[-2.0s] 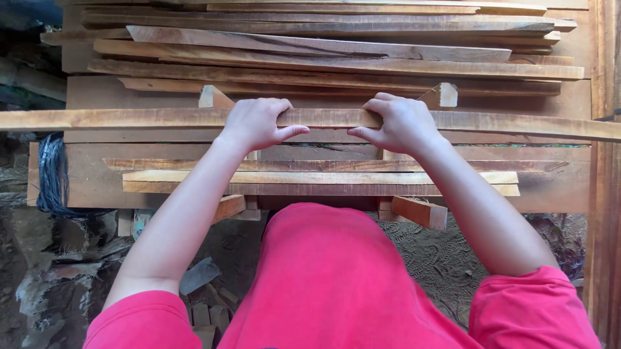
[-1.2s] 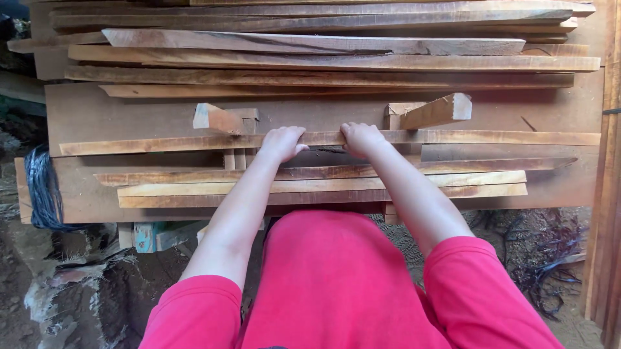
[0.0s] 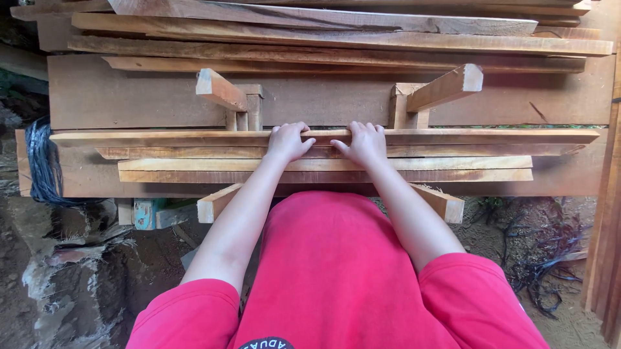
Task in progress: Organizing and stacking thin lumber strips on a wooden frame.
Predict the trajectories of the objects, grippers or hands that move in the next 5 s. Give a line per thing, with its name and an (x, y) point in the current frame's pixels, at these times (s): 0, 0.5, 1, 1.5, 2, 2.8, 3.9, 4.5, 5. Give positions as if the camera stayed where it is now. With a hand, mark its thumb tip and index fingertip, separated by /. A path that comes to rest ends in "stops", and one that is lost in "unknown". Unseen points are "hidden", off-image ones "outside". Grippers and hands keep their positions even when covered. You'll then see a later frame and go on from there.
long gray-brown lumber strip: (325, 136) (326, 155) (326, 162) (326, 178) (331, 175) stops
golden-brown lumber strip: (325, 56) (325, 56) (325, 56) (325, 56) (325, 56) (325, 56) (320, 45) (326, 25) (325, 83)
left hand: (312, 141)/(307, 132) (304, 163)/(305, 148) (307, 171)/(307, 155) (303, 186)/(306, 167) (307, 183)/(309, 164) (316, 183)/(310, 166) (290, 74)/(286, 49) (279, 45)/(280, 26) (281, 90)/(279, 74)
right hand: (335, 143)/(349, 131) (338, 164)/(345, 149) (336, 173)/(340, 156) (343, 186)/(341, 168) (332, 153)/(341, 137) (322, 155)/(342, 148) (363, 76)/(372, 51) (349, 52)/(372, 20) (351, 105)/(366, 79)

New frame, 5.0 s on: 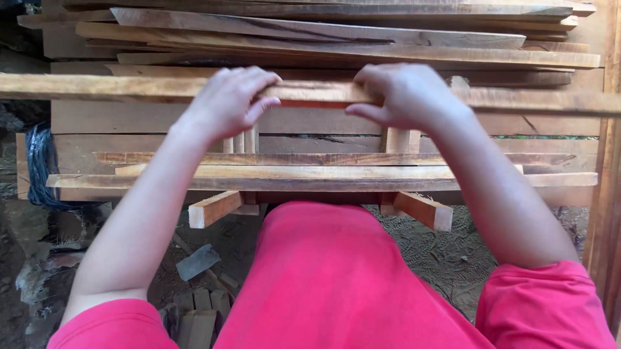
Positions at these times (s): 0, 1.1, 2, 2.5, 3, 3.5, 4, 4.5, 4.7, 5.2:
golden-brown lumber strip: (320, 93) (350, 122) (343, 156) (340, 164) (340, 160) (343, 167) stops
left hand: (278, 97)/(276, 81) (307, 134)/(303, 116) (314, 186)/(319, 179) (316, 187)/(317, 181) (316, 188)/(316, 183) (315, 186)/(316, 181) (314, 190)/(318, 176) (314, 188)/(320, 174) (313, 187)/(319, 172) (310, 186)/(303, 152)
right hand: (348, 112)/(362, 86) (323, 120)/(325, 120) (326, 161)/(329, 154) (328, 171)/(327, 155) (332, 166)/(329, 149) (325, 172)/(324, 158) stops

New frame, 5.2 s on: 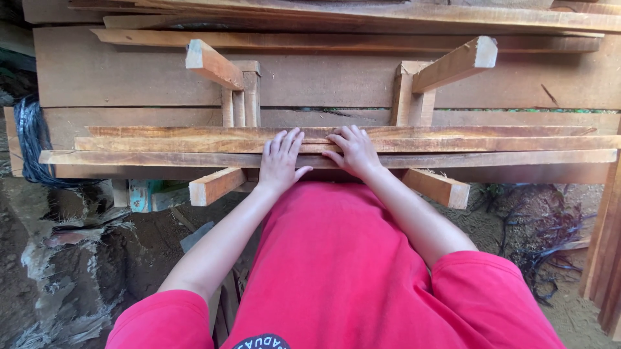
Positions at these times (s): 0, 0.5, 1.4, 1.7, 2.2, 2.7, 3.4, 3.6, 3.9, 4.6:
golden-brown lumber strip: (343, 145) (343, 145) (343, 145) (346, 148) (346, 147) (348, 147) (344, 141) (342, 140) (332, 139) (331, 160)
left hand: (309, 169)/(302, 133) (308, 170)/(301, 139) (309, 169)/(300, 138) (308, 173)/(301, 144) (312, 171)/(311, 139) (311, 173)/(310, 140) (311, 150)/(310, 139) (311, 151)/(309, 139) (310, 146)/(310, 136) (303, 170)/(307, 153)
right hand: (325, 153)/(328, 138) (324, 156)/(328, 138) (329, 156)/(332, 139) (328, 145)/(334, 138) (330, 133)/(337, 127) (328, 156)/(332, 140) (331, 151)/(333, 134) (331, 150)/(332, 136) (332, 145)/(334, 134) (334, 174)/(330, 153)

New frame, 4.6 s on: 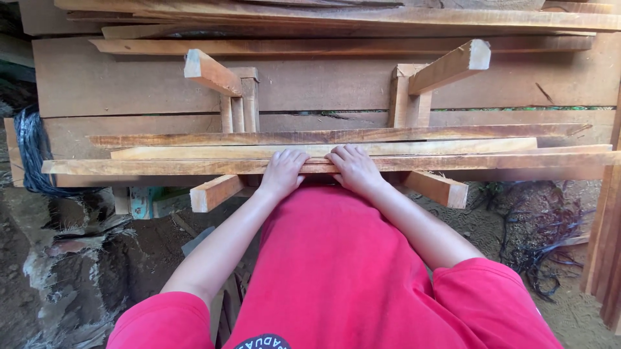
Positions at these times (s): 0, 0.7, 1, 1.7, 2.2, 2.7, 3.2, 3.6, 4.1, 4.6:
long gray-brown lumber strip: (328, 170) (328, 170) (328, 170) (329, 149) (324, 140) (321, 141) (320, 160) (327, 162) (328, 165) (330, 167)
golden-brown lumber strip: (332, 164) (340, 139) (344, 141) (342, 145) (331, 151) (326, 151) hidden hidden hidden hidden
left hand: (304, 175)/(308, 158) (307, 152)/(308, 136) (306, 165)/(303, 146) (293, 166)/(293, 147) (295, 153)/(296, 134) (291, 154)/(294, 135) (294, 171)/(296, 154) (295, 173)/(296, 152) stops
right hand: (335, 177)/(331, 157) (335, 153)/(335, 136) (335, 158)/(339, 139) (352, 160)/(347, 140) (352, 151)/(348, 131) (348, 152)/(344, 132) (347, 174)/(343, 152) (345, 172)/(342, 151) (324, 146)/(332, 131) (319, 143)/(335, 138)

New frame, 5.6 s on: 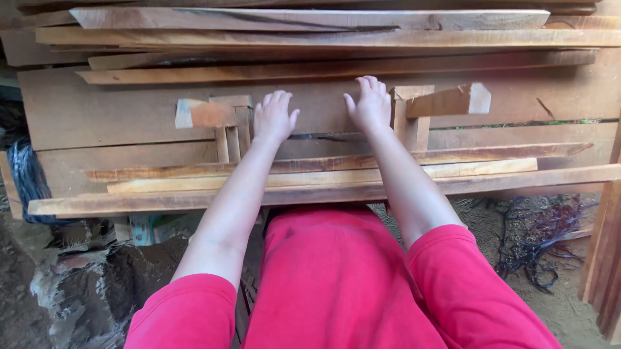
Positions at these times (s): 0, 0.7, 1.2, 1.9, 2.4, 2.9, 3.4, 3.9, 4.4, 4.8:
orange lumber strip with angled end: (335, 69) (337, 84) (324, 53) (332, 137) (341, 136) (336, 139) (341, 137) (340, 151) (336, 157) (333, 168)
left hand: (296, 113)/(290, 96) (281, 86)/(280, 78) (255, 62)/(253, 36) (270, 147)/(267, 122) (280, 146)/(280, 130) (281, 150)/(283, 134) (286, 148)/(287, 133) (293, 153)/(285, 144) (290, 163)/(282, 147) (293, 171)/(283, 161)
right hand: (345, 99)/(357, 82) (360, 97)/(365, 75) (357, 54)/(378, 36) (366, 146)/(375, 123) (360, 147)/(362, 131) (335, 154)/(339, 129) (321, 121)/(324, 121) (324, 147)/(329, 144) (320, 159)/(329, 151) (318, 171)/(329, 160)

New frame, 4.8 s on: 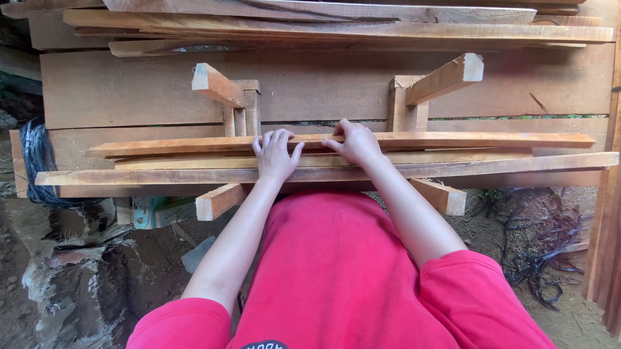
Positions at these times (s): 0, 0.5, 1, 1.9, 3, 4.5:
orange lumber strip with angled end: (342, 141) (345, 152) (344, 157) (342, 160) (341, 156) (349, 158)
left hand: (302, 146)/(292, 137) (309, 146)/(298, 149) (301, 161)/(298, 157) (308, 172)/(300, 162) (310, 171)/(308, 152) (303, 184)/(303, 149)
right hand: (327, 144)/(337, 135) (331, 163)/(337, 149) (335, 162)/(335, 156) (328, 167)/(335, 160) (326, 166)/(325, 152) (318, 151)/(337, 147)

